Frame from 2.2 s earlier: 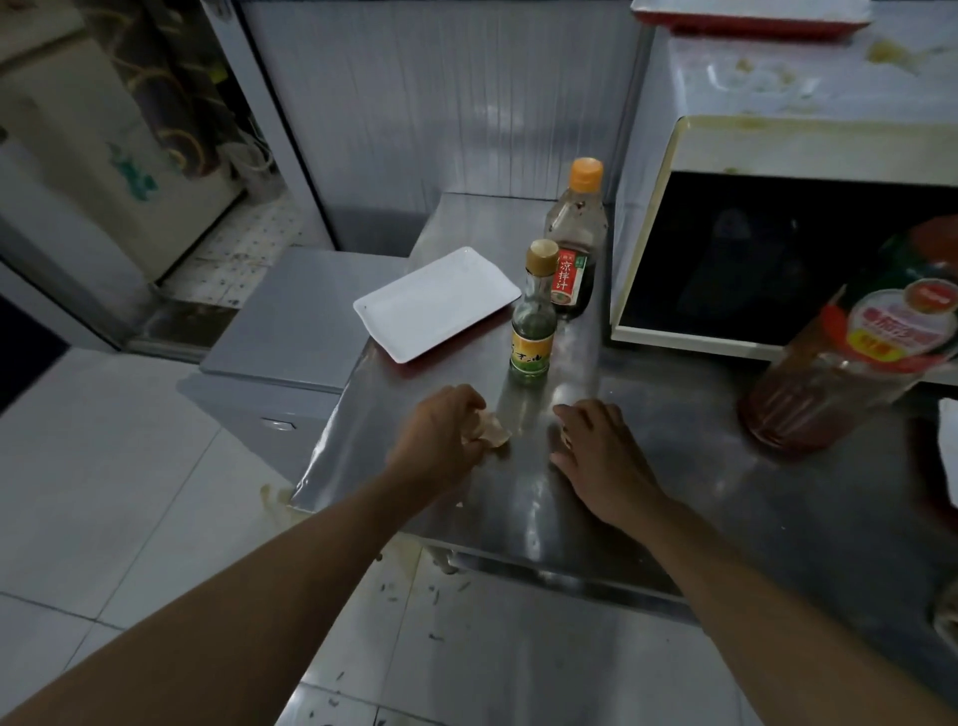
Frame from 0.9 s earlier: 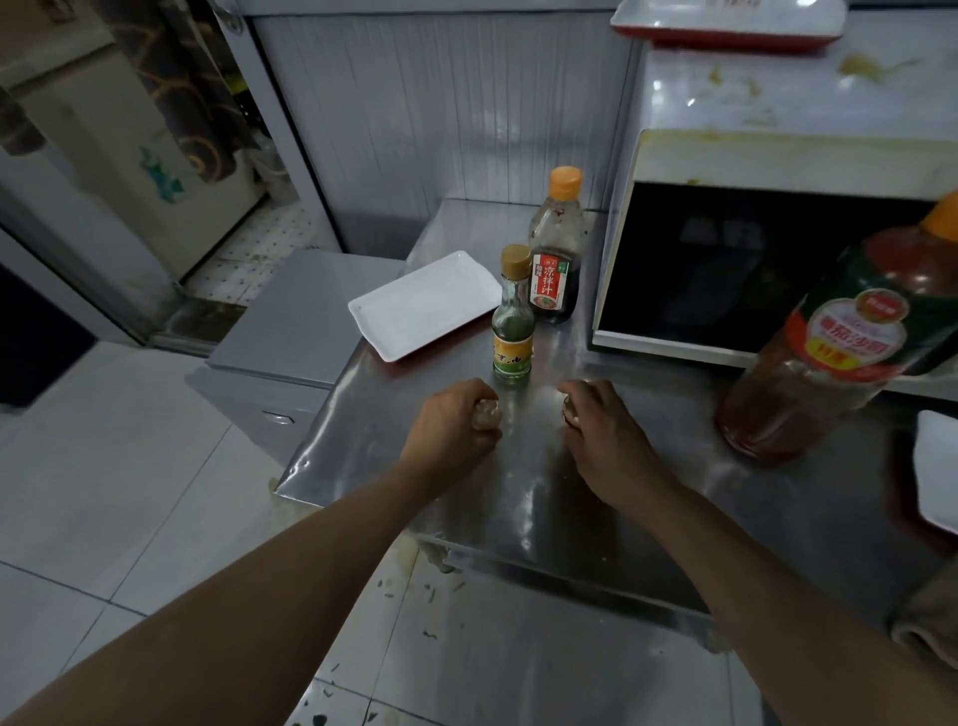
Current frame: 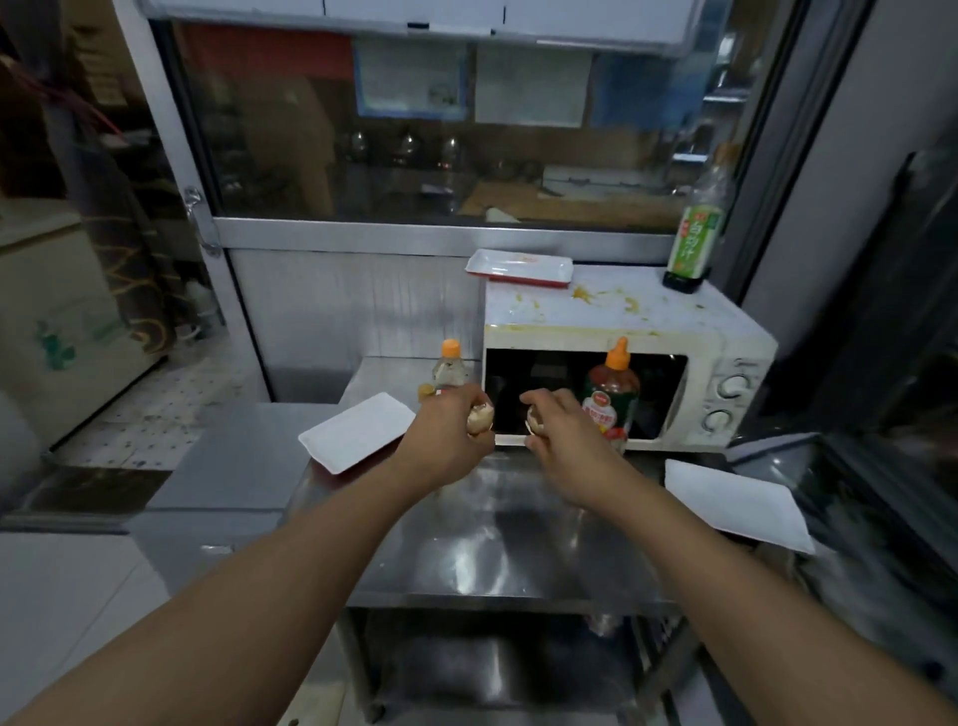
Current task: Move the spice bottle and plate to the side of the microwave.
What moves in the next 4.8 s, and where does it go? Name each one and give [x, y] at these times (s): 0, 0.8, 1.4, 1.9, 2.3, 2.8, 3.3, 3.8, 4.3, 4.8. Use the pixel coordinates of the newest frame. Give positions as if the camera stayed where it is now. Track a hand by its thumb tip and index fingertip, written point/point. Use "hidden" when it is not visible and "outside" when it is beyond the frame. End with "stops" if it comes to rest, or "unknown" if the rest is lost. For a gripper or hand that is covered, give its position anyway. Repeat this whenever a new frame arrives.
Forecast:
brown eggshell pieces: [479, 418] outside hidden hidden hidden hidden hidden hidden hidden hidden
pale eggshell pieces: [534, 422] outside hidden hidden hidden hidden hidden hidden hidden hidden
left hand: [488, 430]/[488, 412] outside unknown
right hand: [528, 433]/[521, 391] outside unknown

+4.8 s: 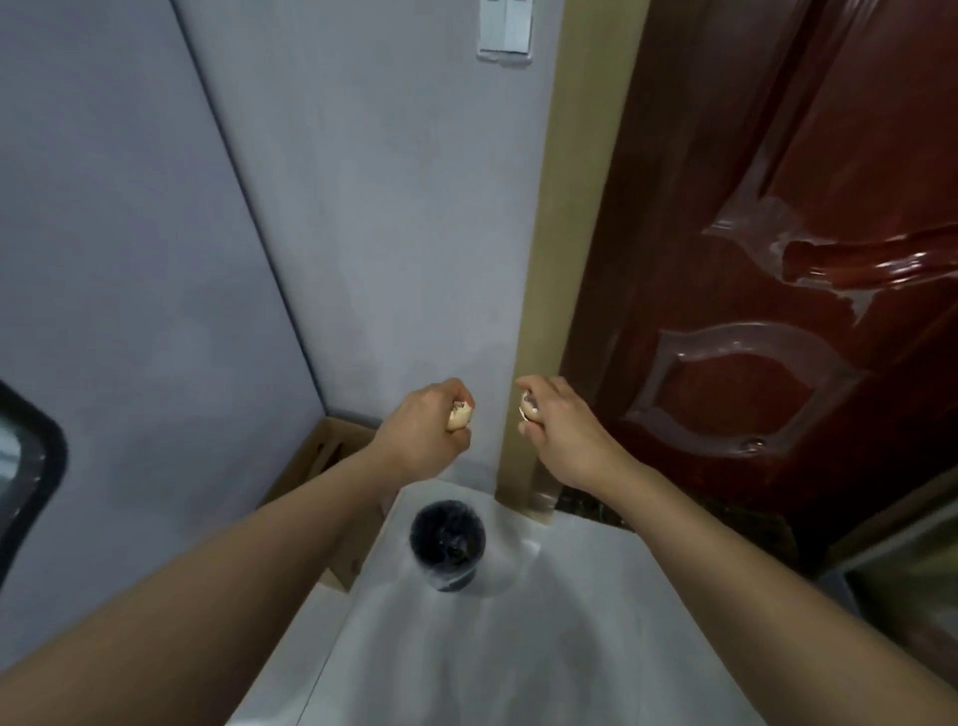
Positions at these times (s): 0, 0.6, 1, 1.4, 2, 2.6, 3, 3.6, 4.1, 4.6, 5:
brown eggshell pieces: [460, 415] [436, 357] [437, 369] [448, 413] [441, 511] [441, 540] [450, 547] hidden hidden hidden hidden
pale eggshell pieces: [530, 407] [479, 348] [465, 353] [465, 402] [455, 495] [452, 531] [462, 551] hidden hidden hidden hidden
left hand: [462, 423]/[467, 405] [440, 364]/[437, 354] [443, 376]/[435, 370] [453, 420]/[443, 414] [445, 514]/[436, 510] [442, 544]/[434, 537] [444, 543]/[428, 528] [423, 495]/[402, 478] [384, 435]/[354, 414] [276, 473]/[207, 450] outside
right hand: [520, 415]/[513, 375] [475, 357]/[463, 332] [465, 365]/[446, 348] [467, 414]/[447, 400] [458, 505]/[443, 493] [455, 539]/[441, 527] [459, 541]/[442, 523] [453, 487]/[429, 470] [432, 424]/[389, 404] [355, 436]/[279, 413] [91, 651]/outside

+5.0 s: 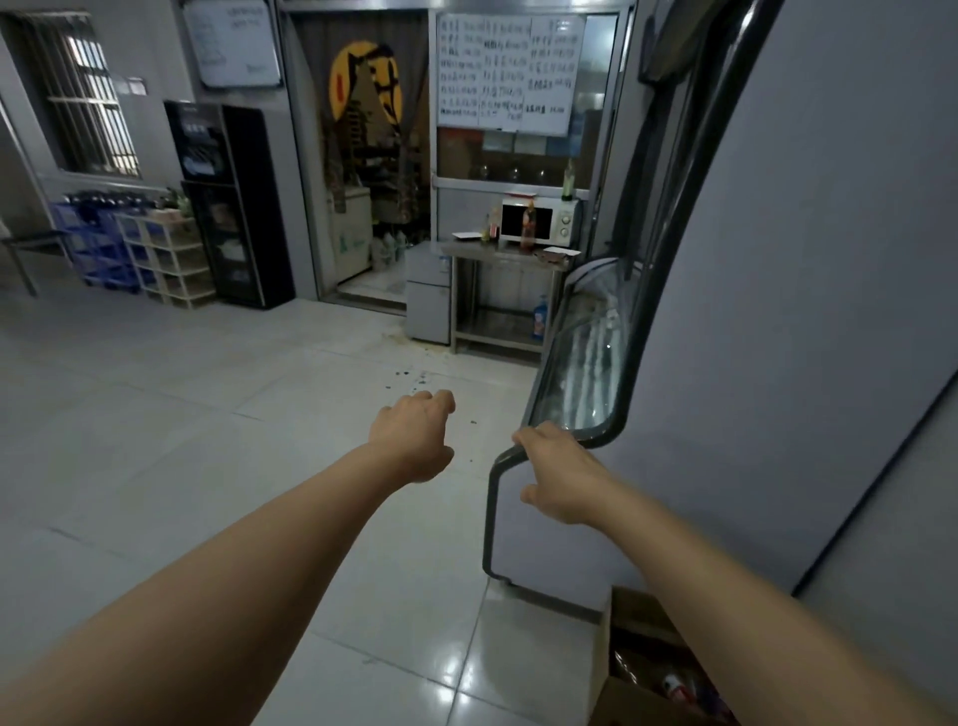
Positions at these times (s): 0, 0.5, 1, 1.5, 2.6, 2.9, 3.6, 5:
left hand: [446, 435]/[446, 393] [342, 370]/[348, 339] [351, 305]/[355, 284] [367, 266]/[370, 251] [449, 222]/[451, 213] [461, 213]/[463, 204] [483, 206]/[483, 199] [508, 218]/[510, 213]
right hand: [512, 479]/[506, 424] [387, 383]/[393, 344] [385, 318]/[390, 290] [392, 272]/[397, 252] [463, 227]/[468, 215] [472, 218]/[478, 207] [494, 208]/[499, 200] [520, 218]/[534, 212]

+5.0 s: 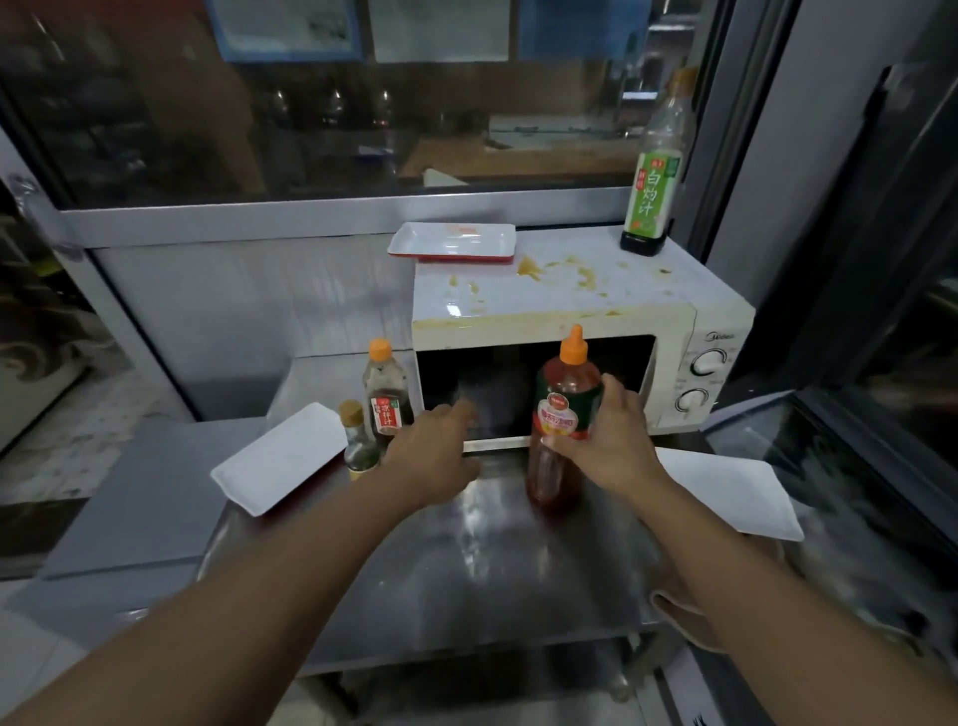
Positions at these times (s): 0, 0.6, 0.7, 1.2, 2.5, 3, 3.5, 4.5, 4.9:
large red ketchup squeeze bottle: [563, 427] [563, 422] [562, 421] [521, 425] [409, 427] [328, 402] [226, 339] [338, 282] [371, 295]
small green bottle with gold cap: [359, 446] [359, 446] [359, 446] [359, 446] [353, 456] [237, 456] [107, 383] [231, 282] [260, 281]
left hand: [480, 460]/[473, 413] [480, 458]/[469, 416] [475, 459]/[464, 417] [419, 460]/[404, 419] [359, 437]/[360, 424] [255, 429]/[235, 427] [147, 353]/[123, 355] [278, 290]/[271, 287] [307, 295]/[302, 289]
right hand: [544, 439]/[593, 379] [538, 412]/[585, 379] [538, 411]/[585, 379] [490, 409]/[536, 375] [381, 417]/[439, 381] [288, 386]/[354, 342] [188, 312]/[256, 275] [329, 271]/[355, 254] [361, 289]/[398, 271]

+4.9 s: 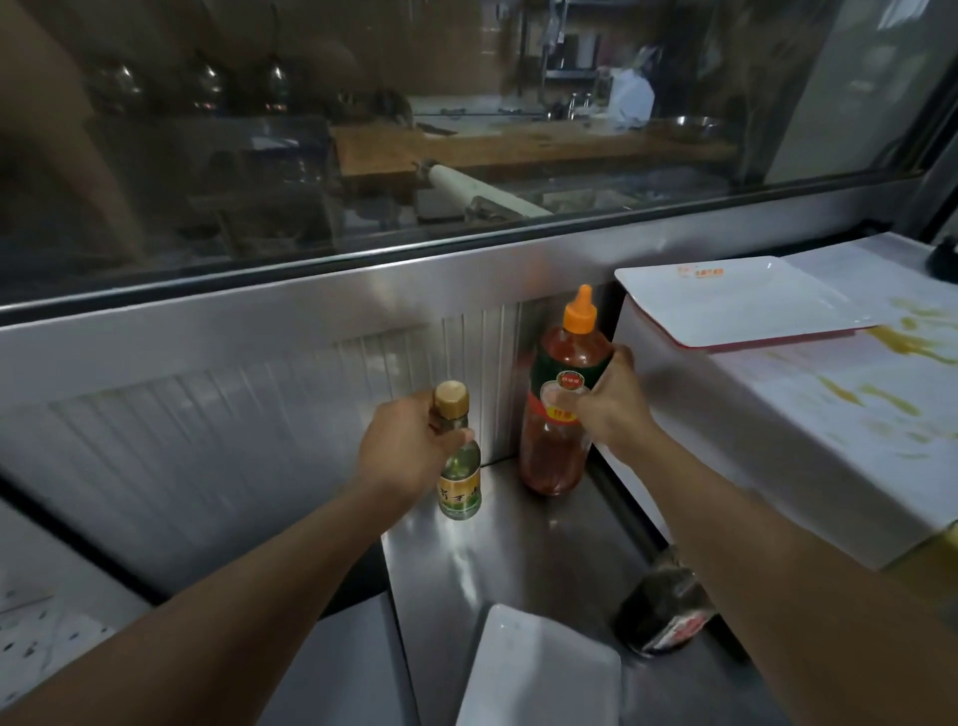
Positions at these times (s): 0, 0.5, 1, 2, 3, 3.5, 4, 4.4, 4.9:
small green bottle with gold cap: [457, 457] [458, 461] [459, 462] [507, 444] [524, 443] stops
dark sauce bottle with orange cap and red label: [666, 606] [666, 606] [666, 606] [666, 606] [666, 606] [666, 606] [689, 596] [668, 578] [664, 580]
left hand: [468, 428]/[455, 419] [473, 433]/[461, 426] [472, 436]/[460, 432] [520, 418]/[506, 412] [502, 440]/[484, 401] [566, 541]/[547, 468] [722, 645]/[668, 535] [710, 610]/[665, 537] [700, 602]/[655, 530]
right hand: [542, 394]/[588, 351] [546, 403]/[592, 357] [523, 472]/[594, 456] [553, 487]/[599, 462] [549, 513]/[584, 474] [643, 601]/[701, 544] [814, 702]/[885, 631] [835, 704]/[885, 627] [801, 701]/[838, 619]

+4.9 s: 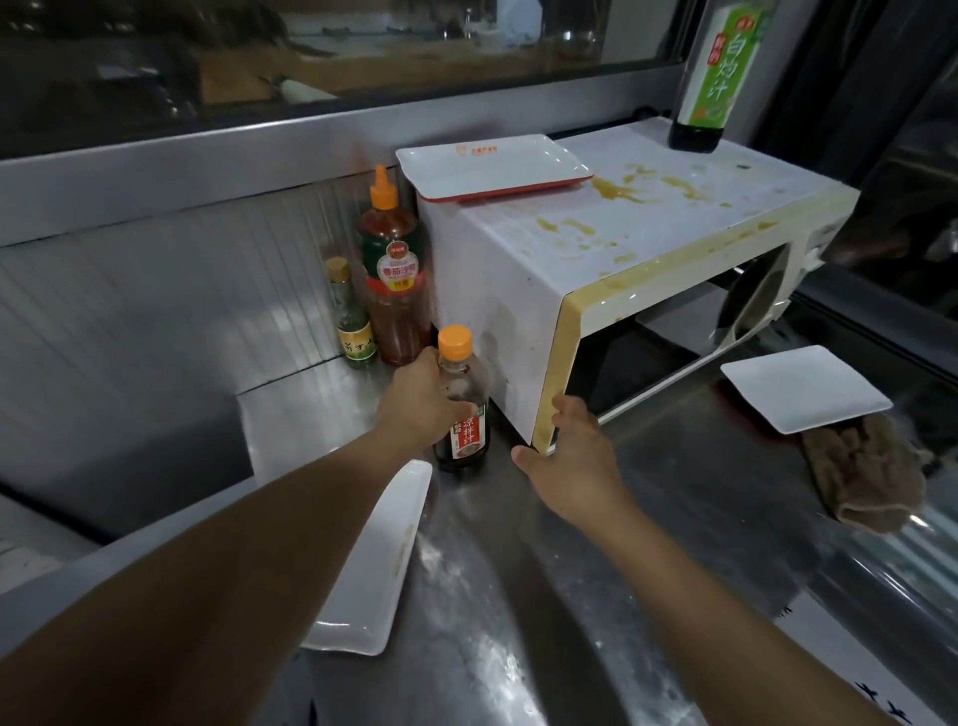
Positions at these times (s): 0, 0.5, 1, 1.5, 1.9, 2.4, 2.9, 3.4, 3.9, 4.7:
dark sauce bottle with orange cap and red label: [461, 404] [353, 364] [311, 347] [310, 328] [313, 326] [312, 324] [291, 294] [291, 294] [291, 294] hidden
left hand: [474, 407]/[445, 363] [362, 367]/[338, 327] [318, 347]/[297, 313] [318, 329]/[295, 300] [308, 341]/[290, 297] [309, 346]/[281, 304] [302, 316]/[271, 270] [375, 234]/[363, 179] [596, 156]/[567, 99] [647, 107]/[629, 73]
right hand: [512, 442]/[550, 392] [404, 402]/[445, 350] [366, 395]/[387, 346] [362, 396]/[373, 345] [366, 400]/[377, 352] [369, 405]/[377, 355] [355, 377]/[364, 319] [451, 290]/[488, 199] [677, 169]/[726, 90] [719, 63]/outside

